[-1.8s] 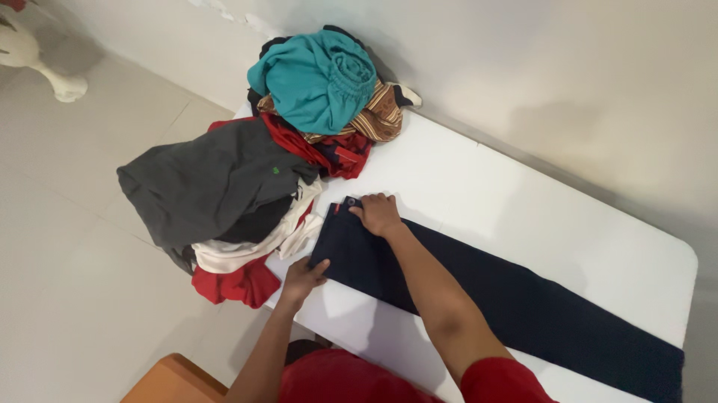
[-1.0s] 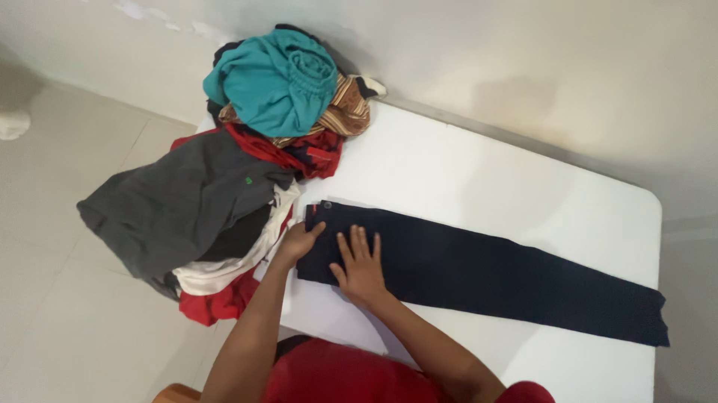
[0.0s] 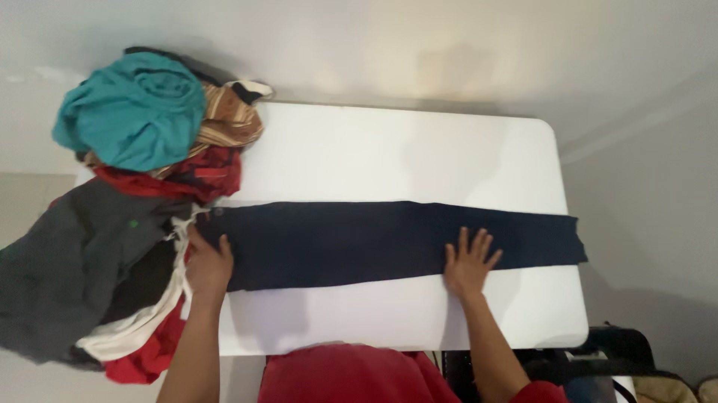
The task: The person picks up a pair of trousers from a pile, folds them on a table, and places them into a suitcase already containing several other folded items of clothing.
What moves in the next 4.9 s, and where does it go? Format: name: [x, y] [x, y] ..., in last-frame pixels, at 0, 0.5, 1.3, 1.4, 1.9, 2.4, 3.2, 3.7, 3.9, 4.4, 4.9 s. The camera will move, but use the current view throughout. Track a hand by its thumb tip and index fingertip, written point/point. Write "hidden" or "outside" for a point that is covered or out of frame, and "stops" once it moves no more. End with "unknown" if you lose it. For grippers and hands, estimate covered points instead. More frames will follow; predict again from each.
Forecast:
dark navy trousers: [387, 241] [403, 242] [405, 248] [405, 249] [399, 253] [383, 250] [379, 250] [379, 252] [375, 252] [384, 250] [390, 246]
left hand: [226, 240]/[193, 226] [402, 248]/[399, 233] [481, 294]/[479, 260] [482, 291]/[479, 259] [514, 264]/[506, 253] [497, 236]/[484, 243] [480, 240]/[463, 213] [514, 259]/[519, 236] [508, 266]/[503, 236] [545, 253]/[546, 230] [537, 252]/[538, 228]
right hand: [447, 247]/[464, 228] [568, 253]/[592, 247] [592, 254]/[596, 256] [595, 257]/[593, 261] [598, 254]/[599, 254] [494, 266]/[501, 255] [504, 247]/[523, 224] [510, 242]/[523, 221] [509, 245]/[524, 223] [517, 251]/[543, 231] [534, 256]/[552, 246]

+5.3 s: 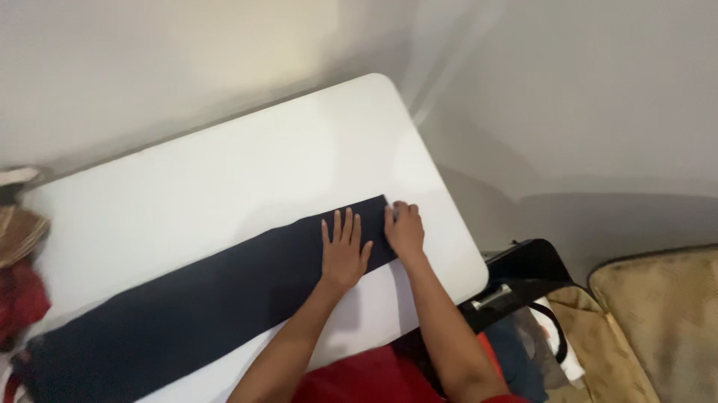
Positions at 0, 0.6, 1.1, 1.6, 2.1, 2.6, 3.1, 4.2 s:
dark navy trousers: [224, 298] [286, 277] [273, 283] [251, 292] [168, 325] [202, 306] [224, 294] [275, 275]
left hand: [370, 242]/[355, 215] [298, 291]/[272, 264] [91, 347]/[62, 358] [87, 354]/[97, 349] outside [201, 332]/[185, 302] [133, 334]/[114, 321] [185, 299]/[176, 298]
right hand: [389, 208]/[396, 205] [431, 193]/[442, 200] [315, 245]/[324, 217] [168, 334]/[167, 294] [101, 343]/[107, 326] [202, 274]/[203, 283] [215, 290]/[223, 268] [339, 240]/[356, 226]

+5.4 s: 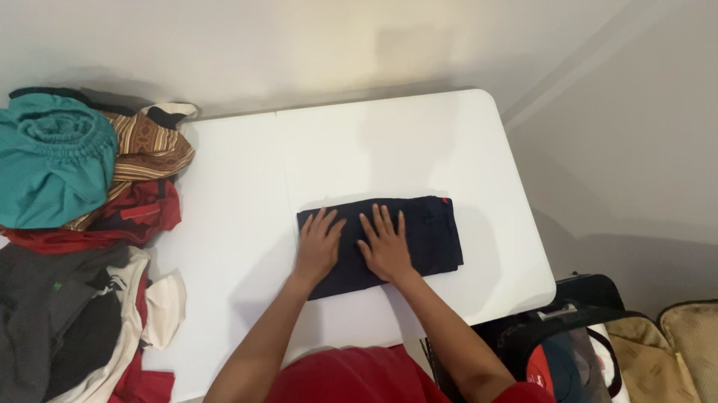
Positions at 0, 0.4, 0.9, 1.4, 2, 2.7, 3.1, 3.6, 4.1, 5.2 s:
dark navy trousers: [380, 243] [373, 244] [375, 243] [364, 248] [351, 262] [353, 260] [355, 262] [355, 263] [358, 265] [356, 272]
left hand: [338, 233]/[339, 218] [341, 242]/[335, 213] [349, 289]/[347, 259] [300, 294]/[289, 296] [283, 309]/[265, 300] [313, 257]/[303, 228] [338, 269]/[329, 242] [308, 277]/[291, 250] [276, 330]/[291, 304] [260, 288]/[263, 273]
right hand: [361, 240]/[365, 213] [389, 227]/[406, 201] [361, 234]/[368, 205] [281, 221]/[288, 216] [249, 241]/[264, 224] [312, 312]/[310, 278] [364, 246]/[370, 220] [403, 244]/[418, 221] [426, 270]/[455, 255] [440, 283]/[441, 274]

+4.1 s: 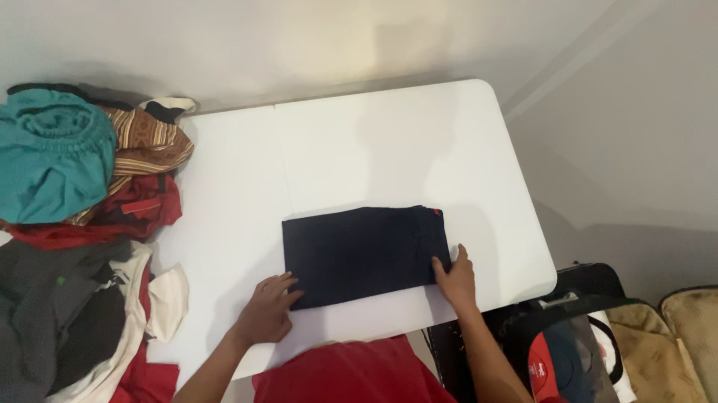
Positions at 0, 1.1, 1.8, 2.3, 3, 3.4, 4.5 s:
dark navy trousers: [366, 253] [365, 259] [338, 273] [346, 273] [339, 270] stops
left hand: [286, 317]/[300, 291] [270, 275]/[272, 260] [278, 243]/[274, 233] [315, 290]/[305, 258] [335, 318]/[342, 289] [333, 318]/[344, 296] [292, 261]/[286, 237]
right hand: [434, 259]/[462, 244] [449, 271]/[450, 261] [396, 241]/[406, 220] [358, 264]/[358, 236] [320, 238]/[330, 227] [301, 231]/[315, 221] [320, 293]/[308, 266]

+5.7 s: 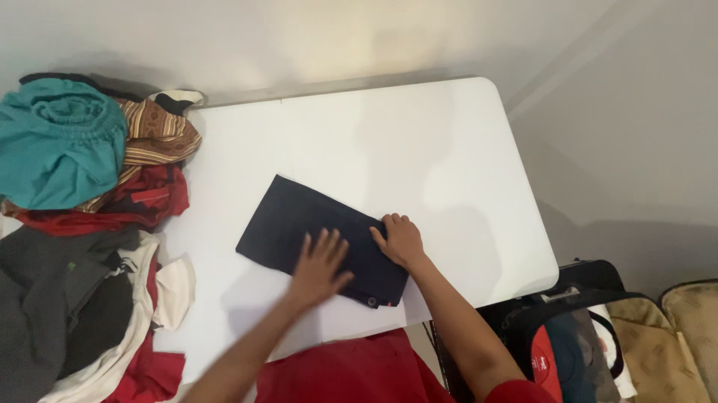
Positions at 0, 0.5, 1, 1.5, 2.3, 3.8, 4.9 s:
dark navy trousers: [325, 240] [338, 215] [342, 213] [340, 210] [339, 212] [348, 211] [356, 226]
left hand: [352, 277]/[343, 242] [318, 257]/[327, 227] [353, 293]/[358, 266] [345, 278]/[349, 261] [349, 255]/[342, 247] [342, 252]/[345, 235] [357, 225]/[346, 224]
right hand: [372, 229]/[386, 224] [382, 240]/[396, 226] [389, 253]/[403, 244] [379, 276]/[373, 261] [381, 270]/[373, 255] [358, 253]/[364, 240] [367, 275]/[366, 242]

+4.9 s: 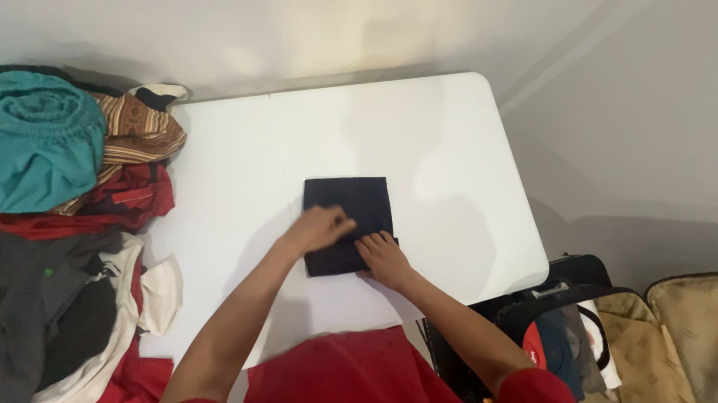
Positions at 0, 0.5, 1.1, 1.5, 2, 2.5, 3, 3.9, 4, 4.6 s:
dark navy trousers: [349, 226] [346, 228] [351, 226] [352, 224] [358, 233] [363, 240] [362, 270] [404, 311] [412, 320] outside
left hand: [350, 226]/[339, 225] [348, 226]/[353, 204] [343, 260]/[343, 226] [342, 256]/[338, 211] [347, 236]/[340, 219] [352, 227]/[334, 225] [346, 264]/[325, 259] [398, 301]/[384, 273] [405, 311]/[394, 273] [531, 386]/[519, 349]
right hand: [360, 276]/[358, 242] [359, 277]/[357, 246] [357, 258]/[359, 225] [366, 256]/[365, 215] [372, 239]/[380, 222] [381, 231]/[386, 227] [381, 268]/[385, 251] [432, 297]/[433, 300] [441, 310]/[440, 311] outside

